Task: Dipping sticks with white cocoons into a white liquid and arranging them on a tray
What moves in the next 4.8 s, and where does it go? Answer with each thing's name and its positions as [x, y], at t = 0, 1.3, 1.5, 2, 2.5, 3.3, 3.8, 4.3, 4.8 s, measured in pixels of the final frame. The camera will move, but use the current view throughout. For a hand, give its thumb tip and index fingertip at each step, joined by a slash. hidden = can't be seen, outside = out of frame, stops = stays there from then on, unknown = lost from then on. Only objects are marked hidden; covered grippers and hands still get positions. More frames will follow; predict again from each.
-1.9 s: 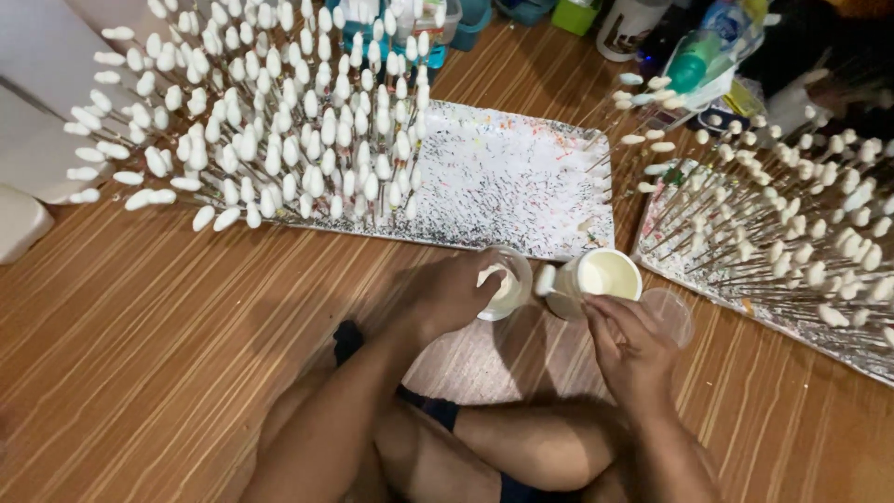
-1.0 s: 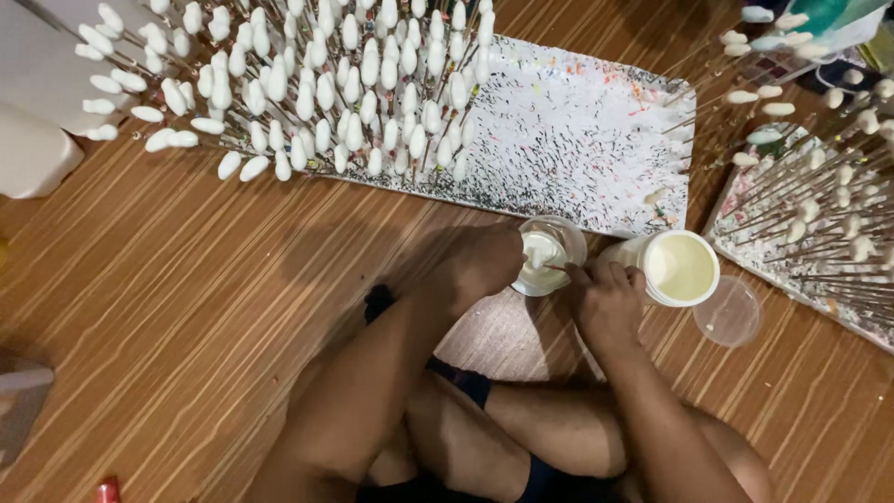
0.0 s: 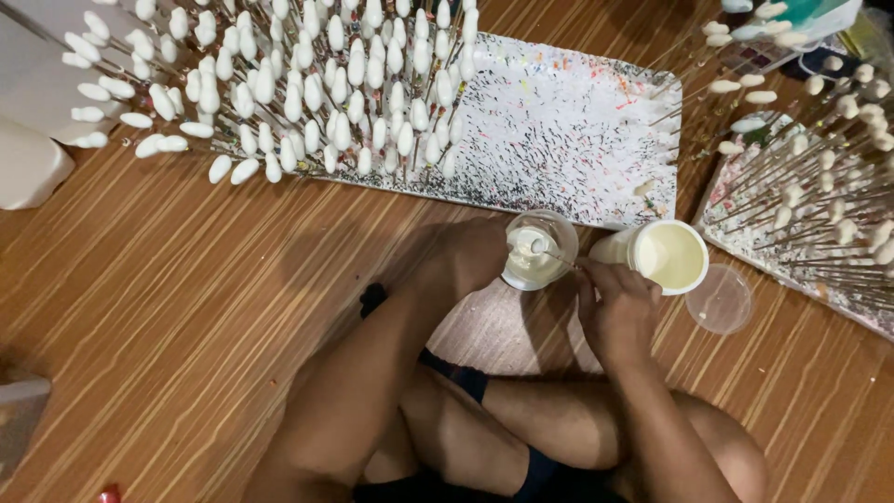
stick with white cocoon: [538, 246] [554, 239] [577, 230] [554, 236] [567, 225] [566, 223] [599, 275] [541, 262] [146, 253]
left hand: [507, 247]/[496, 240] [506, 276]/[489, 262] [511, 271]/[496, 263] [515, 271]/[495, 265] [518, 275]/[496, 265] [526, 277]/[509, 256] [599, 288]/[602, 276] [519, 282]/[522, 262] [145, 261]/[160, 262]
right hand: [579, 277]/[579, 266] [589, 274]/[587, 269] [608, 270]/[609, 259] [590, 275]/[590, 269] [597, 263]/[601, 253] [594, 271]/[595, 254] [588, 285]/[596, 270] [534, 279]/[532, 253] [318, 255]/[314, 232]

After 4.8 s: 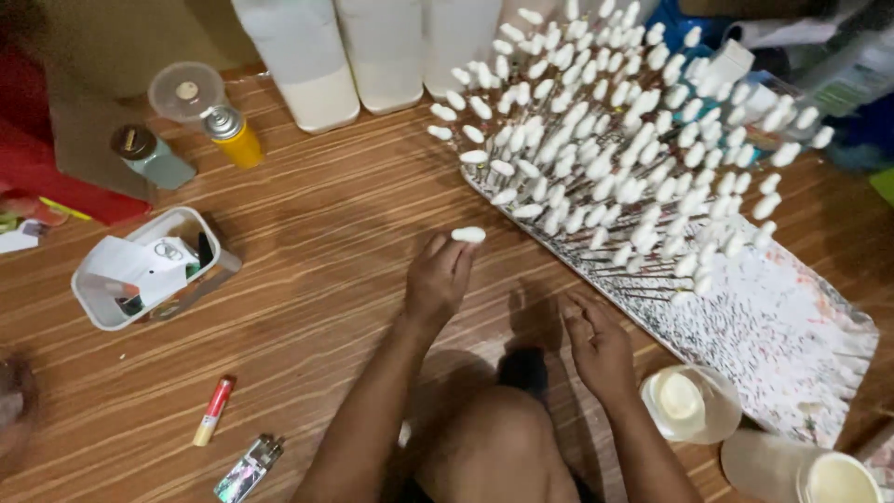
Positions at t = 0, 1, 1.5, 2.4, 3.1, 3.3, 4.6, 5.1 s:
stick with white cocoon: [468, 235] [484, 176] [484, 181] [500, 170] stops
left hand: [476, 243]/[478, 248] [475, 178]/[477, 173] [478, 187]/[478, 178] [500, 266]/[502, 256] [754, 369]/[753, 334] [777, 378]/[758, 342] [780, 368]/[742, 344] [789, 376]/[743, 349]
right hand: [569, 310]/[568, 289] [535, 265]/[541, 247] [534, 266]/[543, 249] [720, 371]/[723, 350] outside outside outside outside/[884, 502]

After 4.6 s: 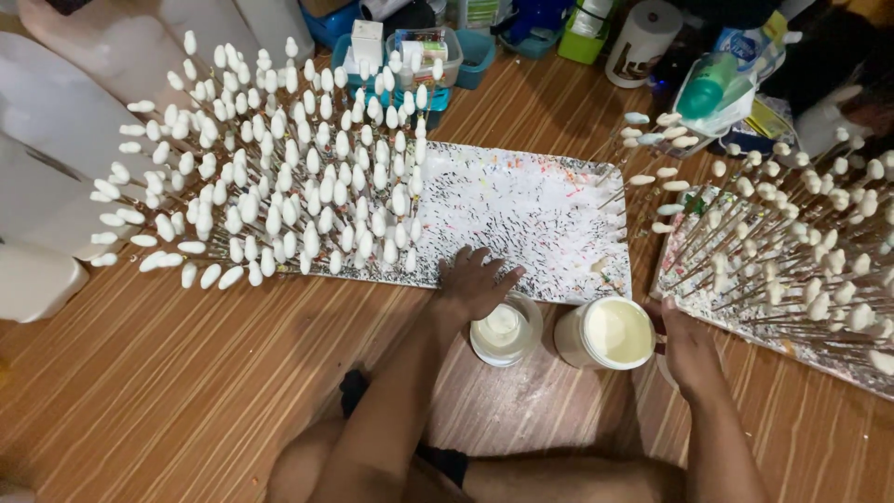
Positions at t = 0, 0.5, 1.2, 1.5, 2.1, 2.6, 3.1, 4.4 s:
stick with white cocoon: hidden hidden hidden hidden [682, 352] [646, 300] [623, 324] [625, 341]
left hand: [517, 270]/[502, 261] [524, 273]/[504, 265] [522, 274]/[506, 267] [518, 266]/[514, 255] [539, 360]/[523, 294] [554, 342]/[554, 271] [590, 369]/[588, 282] [596, 348]/[593, 288]
right hand: [668, 297]/[643, 304] [661, 302]/[644, 318] [658, 328]/[656, 317] [640, 325]/[637, 316] [706, 349]/[693, 333] [767, 348]/[733, 339] [690, 333]/[677, 334] [664, 359]/[653, 359]

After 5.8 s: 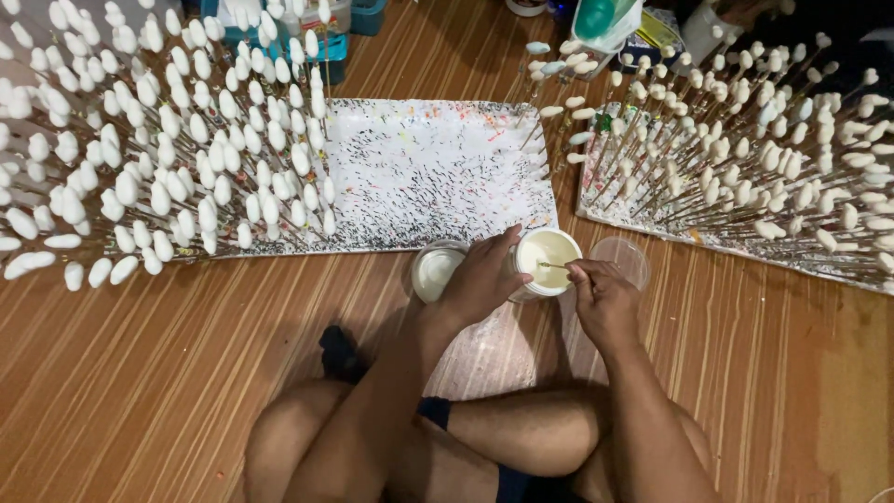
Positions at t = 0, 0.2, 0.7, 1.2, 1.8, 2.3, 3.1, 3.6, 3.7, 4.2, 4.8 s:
stick with white cocoon: [548, 264] [549, 264] [548, 263] [545, 264] [559, 251] [556, 251] [565, 254] [580, 247] [571, 252] stops
left hand: [528, 281]/[518, 227] [528, 280]/[518, 227] [526, 278]/[520, 229] [528, 277]/[519, 229] [566, 279]/[571, 279] [573, 275]/[577, 278] [585, 292]/[587, 271] [577, 293]/[580, 272] [581, 303]/[581, 271] [576, 307]/[585, 278] [587, 300]/[591, 279]
right hand: [574, 268]/[573, 282] [577, 268]/[574, 282] [579, 264]/[576, 281] [574, 263]/[572, 280] [623, 271]/[608, 282] [608, 334]/[588, 312] [589, 298]/[576, 279] [599, 303]/[604, 280] [591, 303]/[594, 278] [592, 304]/[592, 277] [594, 303]/[585, 284]

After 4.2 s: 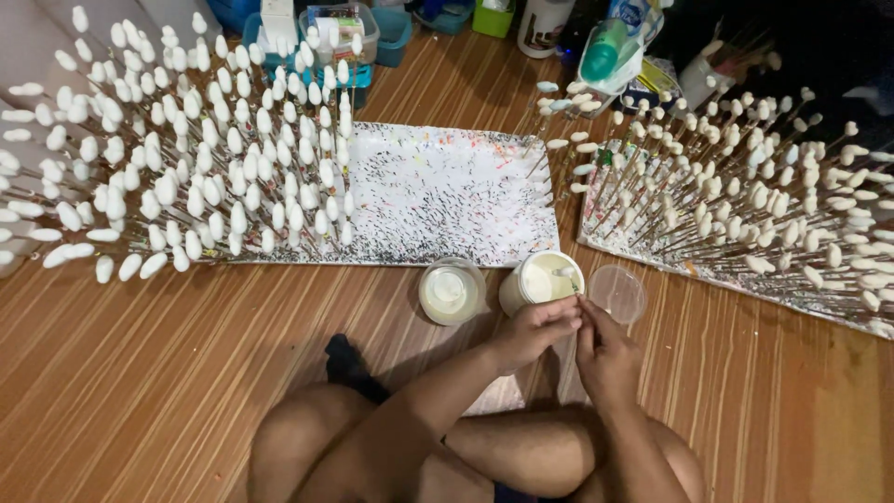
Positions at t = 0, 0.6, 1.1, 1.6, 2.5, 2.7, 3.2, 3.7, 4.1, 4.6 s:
stick with white cocoon: [567, 275] [569, 276] [581, 269] [559, 275] [615, 280] [620, 273] [462, 301] [455, 306] stops
clear plastic cup: [453, 291] [453, 291] [453, 291] [453, 291] [462, 284] [463, 286] [445, 295] [434, 298] stops
left hand: [571, 326]/[580, 300] [582, 320]/[587, 301] [565, 329]/[574, 305] [483, 299]/[495, 269] [469, 275]/[466, 251] [467, 271]/[464, 247] [448, 261]/[441, 244] [449, 264]/[444, 251] stops
right hand: [586, 324]/[587, 299] [588, 323]/[581, 304] [602, 317]/[597, 303] [579, 319]/[576, 305] [614, 309]/[615, 299] [617, 307]/[615, 294] [511, 316]/[501, 312] [479, 318]/[476, 312] stops

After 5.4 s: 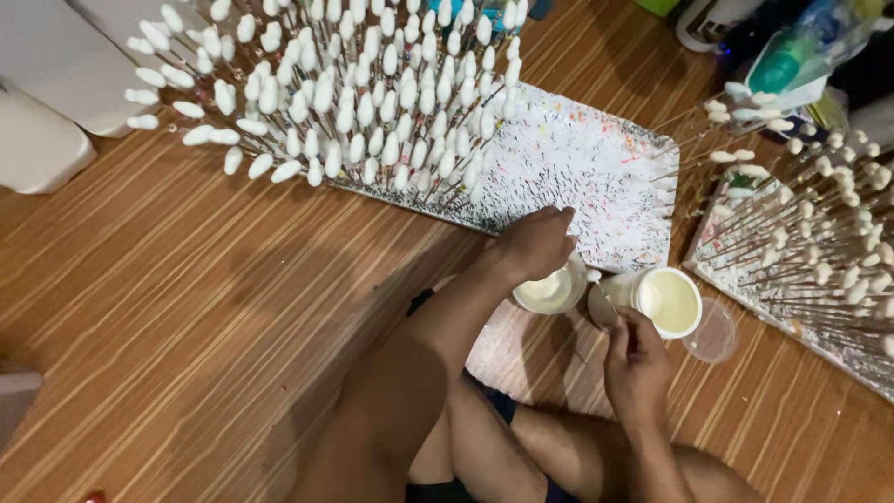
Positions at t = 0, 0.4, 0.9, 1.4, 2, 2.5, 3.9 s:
stick with white cocoon: [595, 279] [599, 276] [576, 284] [575, 284] [607, 302] [583, 283] [641, 28]
clear plastic cup: [550, 284] [549, 281] [551, 282] [551, 279] [551, 280] [550, 279] [552, 261]
left hand: [571, 239]/[565, 223] [568, 237]/[562, 216] [565, 236]/[560, 220] [564, 233]/[558, 216] [564, 232]/[557, 217] [560, 232]/[554, 211] [532, 121]/[508, 98]
right hand: [618, 327]/[619, 309] [617, 330]/[623, 314] [596, 330]/[595, 316] [597, 328]/[599, 314] [618, 336]/[615, 322] [602, 327]/[603, 313] [605, 61]/[605, 59]

